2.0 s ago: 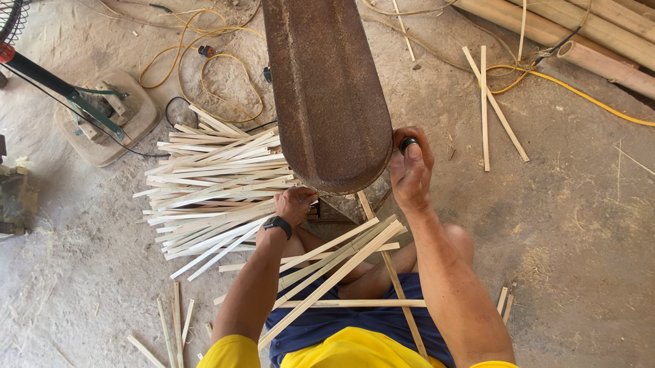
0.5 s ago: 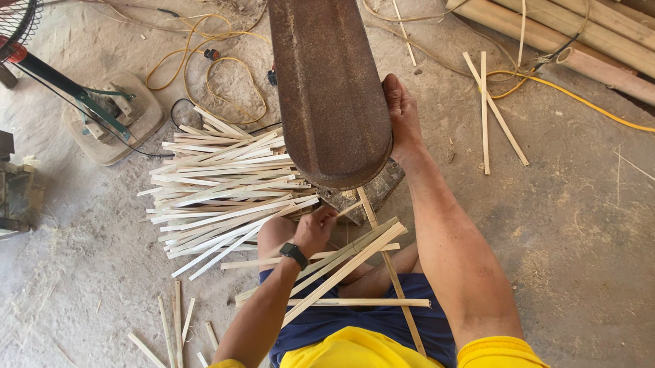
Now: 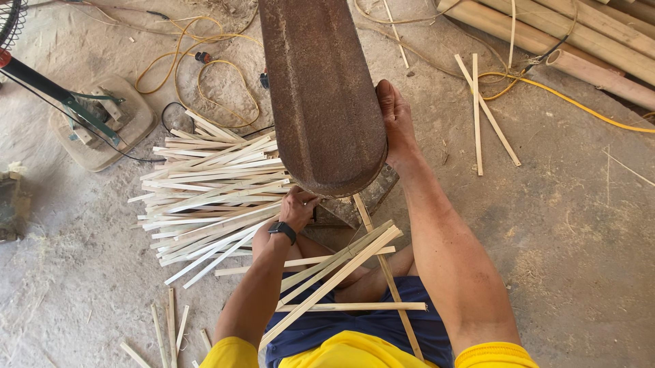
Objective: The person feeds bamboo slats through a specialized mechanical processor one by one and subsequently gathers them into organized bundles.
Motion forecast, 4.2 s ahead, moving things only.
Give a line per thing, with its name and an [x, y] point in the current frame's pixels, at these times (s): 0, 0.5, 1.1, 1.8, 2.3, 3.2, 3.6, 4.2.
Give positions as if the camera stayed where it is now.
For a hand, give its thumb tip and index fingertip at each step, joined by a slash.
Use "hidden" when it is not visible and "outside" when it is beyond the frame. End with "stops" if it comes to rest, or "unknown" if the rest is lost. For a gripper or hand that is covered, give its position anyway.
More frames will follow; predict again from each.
drill press lever with black knob: [382, 94] [392, 105] [403, 137] [406, 150] [399, 124] [387, 87] stops
bamboo slat: [322, 266] [322, 266] [322, 266] [322, 266] [322, 266] [323, 255] [277, 231] [250, 221]
left hand: [317, 199]/[315, 196] [320, 199]/[318, 195] [319, 199]/[318, 194] [320, 199]/[319, 196] [320, 200]/[320, 195] [350, 232]/[350, 230] [319, 222]/[319, 217] [311, 203]/[310, 199]
right hand: [383, 85]/[362, 96] [397, 110]/[377, 117] [409, 138]/[389, 134] [411, 151]/[394, 144] [396, 127]/[386, 127] [395, 81]/[369, 92] [394, 83]/[369, 95] [390, 87]/[367, 96]

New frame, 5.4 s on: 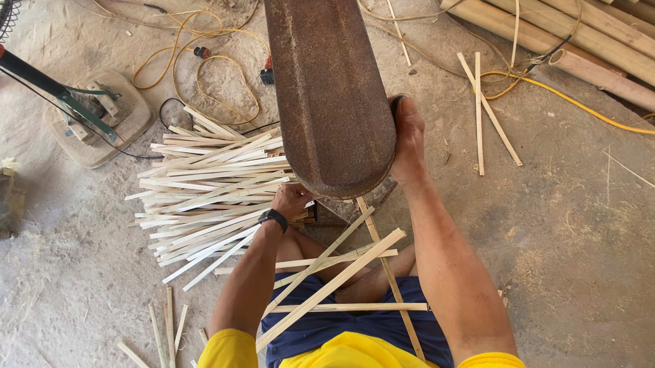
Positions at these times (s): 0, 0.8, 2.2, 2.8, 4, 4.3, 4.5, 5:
drill press lever with black knob: [397, 104] [407, 141] [387, 93] [387, 92] [401, 118] [405, 138] [406, 146] [409, 156]
bamboo slat: [251, 205] [251, 205] [232, 209] hidden hidden hidden hidden hidden
bamboo slat: [317, 263] [317, 263] [317, 263] [263, 257] [252, 218] stops
left hand: [313, 194]/[308, 194] [314, 194]/[306, 194] [287, 192]/[281, 188] [314, 215]/[315, 214] [315, 197]/[310, 196] stops
right hand: [403, 107]/[382, 121] [414, 144]/[393, 136] [396, 85]/[369, 101] [396, 87]/[371, 105] [408, 123]/[386, 131] [412, 139]/[390, 135] [412, 147]/[391, 140] [416, 156]/[395, 145]

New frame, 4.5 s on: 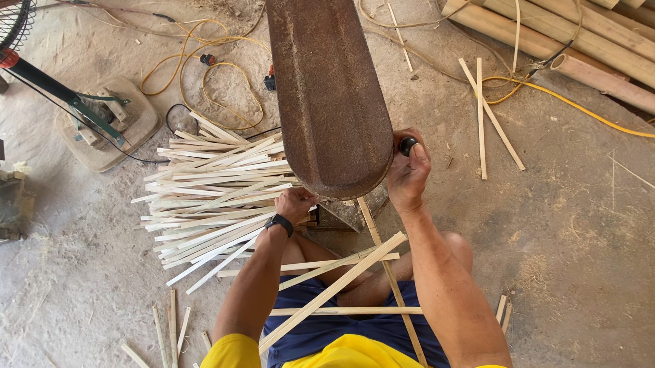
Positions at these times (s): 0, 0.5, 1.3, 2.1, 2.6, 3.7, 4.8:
drill press lever with black knob: [407, 146] [410, 156] [393, 96] [390, 87] [386, 90] [409, 129] [404, 131]
greenish bamboo slat: [306, 276] [306, 276] [306, 276] [307, 270] [272, 221] [255, 211] [252, 212]
left hand: [318, 199]/[312, 198] [319, 199]/[312, 199] [320, 200]/[312, 200] [349, 247]/[348, 246] [307, 216]/[306, 212] [304, 201]/[304, 198] [305, 202]/[304, 200]
right hand: [413, 147]/[393, 140] [417, 156]/[397, 145] [402, 93]/[390, 100] [394, 81]/[374, 104] [393, 85]/[371, 107] [417, 131]/[394, 133] [411, 130]/[393, 135]

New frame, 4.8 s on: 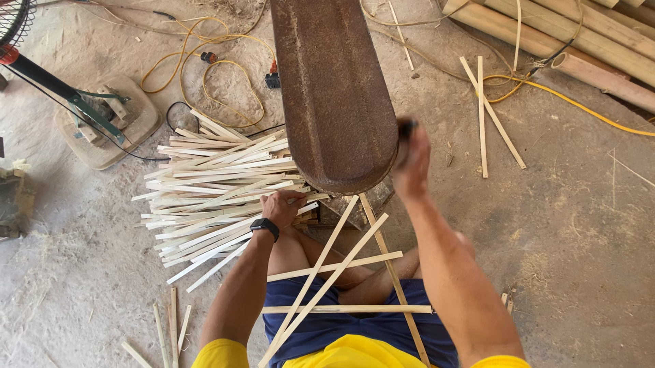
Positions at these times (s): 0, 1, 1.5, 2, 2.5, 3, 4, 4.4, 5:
drill press lever with black knob: [405, 129] [393, 90] [393, 93] [407, 130] [410, 156] [392, 93] [393, 91] [396, 99] [410, 143]
bamboo slat: [314, 273] [273, 223] [263, 209] [259, 212] [258, 213] [257, 218] hidden hidden hidden
bamboo slat: [330, 282] [330, 282] [330, 282] [330, 282] [330, 282] [330, 282] [256, 217] stops
left hand: [305, 201]/[304, 198] [318, 209]/[318, 203] [320, 200]/[319, 197] stops
right hand: [413, 128]/[394, 134] [401, 88]/[373, 102] [403, 90]/[374, 104] [416, 134]/[393, 130] [420, 158]/[397, 146] [399, 88]/[379, 99] [401, 89]/[373, 105] [403, 97]/[381, 113] [416, 147]/[394, 141]

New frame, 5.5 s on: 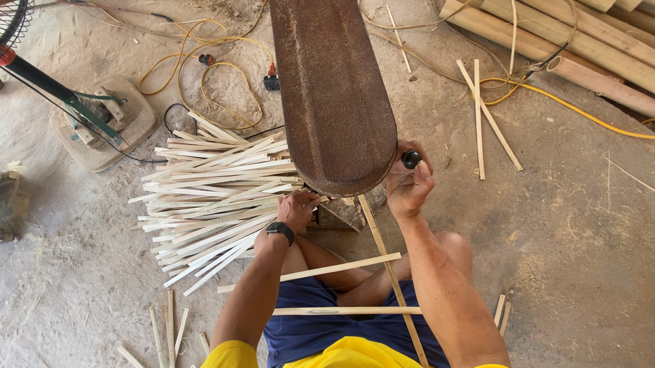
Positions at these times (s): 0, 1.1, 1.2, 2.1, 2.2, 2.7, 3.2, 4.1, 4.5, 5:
drill press lever with black knob: [411, 159] [390, 80] [392, 79] [399, 104] [404, 110] [411, 138] [411, 152] [396, 82] [390, 82] [390, 83]
pale bamboo slat: [309, 272] [300, 257] [279, 237] [254, 215] [254, 214] [255, 215] [255, 215] hidden hidden hidden
bamboo slat with dark mark: [333, 311] [333, 311] [333, 311] [333, 311] [333, 311] [333, 311] [333, 311] [333, 311] [296, 267] [265, 222]
left hand: [318, 201]/[317, 198] [350, 243]/[355, 241] [329, 223]/[333, 218] [318, 198]/[318, 194] [319, 197]/[318, 194] [319, 198]/[319, 194] [320, 197]/[320, 193] [328, 226]/[325, 215] [337, 253]/[343, 248] [306, 206]/[303, 204]
right hand: [420, 164]/[398, 149] [400, 76]/[381, 80] [402, 76]/[382, 79] [410, 105]/[385, 102] [415, 115]/[392, 108] [416, 143]/[401, 132] [416, 156]/[405, 151] [408, 75]/[385, 85] [402, 77]/[379, 88] [401, 78]/[380, 88]

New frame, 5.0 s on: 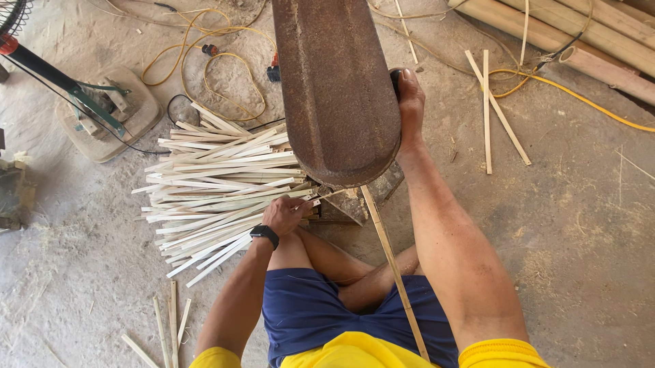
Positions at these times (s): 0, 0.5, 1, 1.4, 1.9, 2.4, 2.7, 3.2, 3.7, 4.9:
drill press lever with black knob: [396, 78] [398, 77] [409, 97] [420, 125] [419, 144] [413, 103] [436, 122] [471, 150] [502, 175] [502, 175]
bamboo slat with dark mark: [268, 218] [253, 210] [250, 203] [252, 204] [253, 203] [253, 207] [266, 209] [219, 247] hidden hidden
bunch of bamboo slats: [172, 335] [172, 335] [172, 335] [172, 335] [172, 335] [172, 335] [172, 335] [172, 335] [170, 367] outside
left hand: [309, 203]/[306, 201] [315, 195]/[311, 190] [315, 194]/[310, 190] [316, 193]/[311, 190] [316, 193]/[311, 190] [317, 194]/[310, 191] [318, 200]/[314, 197] [287, 210]/[282, 197] [241, 354]/[175, 351] outside
right hand: [408, 72]/[386, 82] [409, 72]/[388, 84] [418, 98]/[398, 96] [427, 130]/[408, 120] [427, 148]/[412, 138] [401, 103]/[393, 108] [400, 64]/[389, 71] [416, 114]/[418, 103] [433, 238]/[436, 235] [336, 261]/[332, 256]

